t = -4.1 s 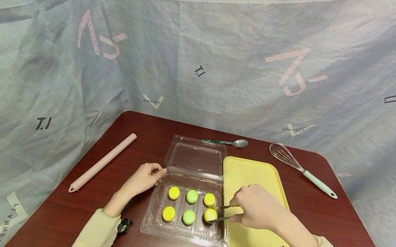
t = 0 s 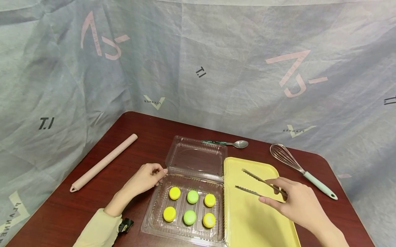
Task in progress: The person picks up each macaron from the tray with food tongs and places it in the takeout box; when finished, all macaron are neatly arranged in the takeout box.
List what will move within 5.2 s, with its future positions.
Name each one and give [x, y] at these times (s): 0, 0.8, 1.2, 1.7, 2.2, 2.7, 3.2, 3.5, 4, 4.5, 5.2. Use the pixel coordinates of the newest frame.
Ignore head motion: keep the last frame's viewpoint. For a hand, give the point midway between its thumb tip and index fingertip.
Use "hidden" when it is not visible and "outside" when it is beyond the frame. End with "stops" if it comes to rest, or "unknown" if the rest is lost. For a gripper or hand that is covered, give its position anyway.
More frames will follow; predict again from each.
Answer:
metal food tongs: [265, 189] [293, 188] [303, 194] [307, 202] [309, 207] [308, 209] [308, 209] [309, 209] [313, 217] stops
left hand: [167, 175] [167, 175] [167, 174] [167, 175] [167, 174] [167, 174] [167, 174] [167, 175] [167, 175] [166, 173] [164, 167]
right hand: [264, 193] [290, 189] [299, 193] [306, 200] [307, 206] [306, 212] [307, 213] [308, 213] [310, 206] [299, 195] [268, 176]

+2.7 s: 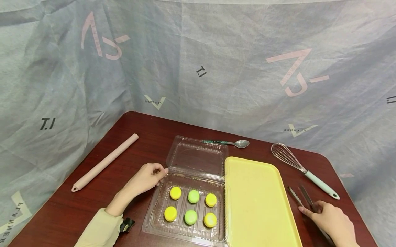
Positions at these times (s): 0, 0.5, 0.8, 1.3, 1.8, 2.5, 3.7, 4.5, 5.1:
metal food tongs: [309, 209] [309, 209] [310, 209] [315, 218] stops
left hand: [168, 174] [168, 174] [168, 174] [168, 174] [167, 173] [165, 167] [172, 153] [172, 150] [171, 146]
right hand: [308, 212] [308, 213] [310, 213] [312, 205] [301, 195] [269, 175] [230, 163] [230, 160] [234, 156]

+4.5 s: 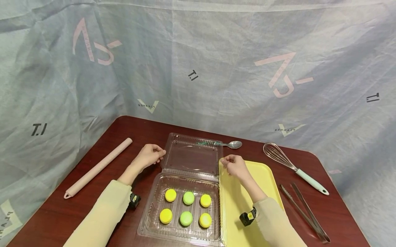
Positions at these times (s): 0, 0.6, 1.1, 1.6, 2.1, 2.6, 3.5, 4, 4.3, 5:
clear plastic takeout box: [186, 191] [188, 187] [189, 183] [189, 186] [187, 198] [186, 202] stops
left hand: [166, 153] [165, 148] [164, 147] [162, 150] [157, 163] [156, 180] [155, 189] [155, 190] [154, 194] [151, 203]
right hand: [224, 161] [227, 157] [230, 157] [232, 165] [232, 183] [230, 197] [227, 203] [227, 205] [226, 209] [225, 217]

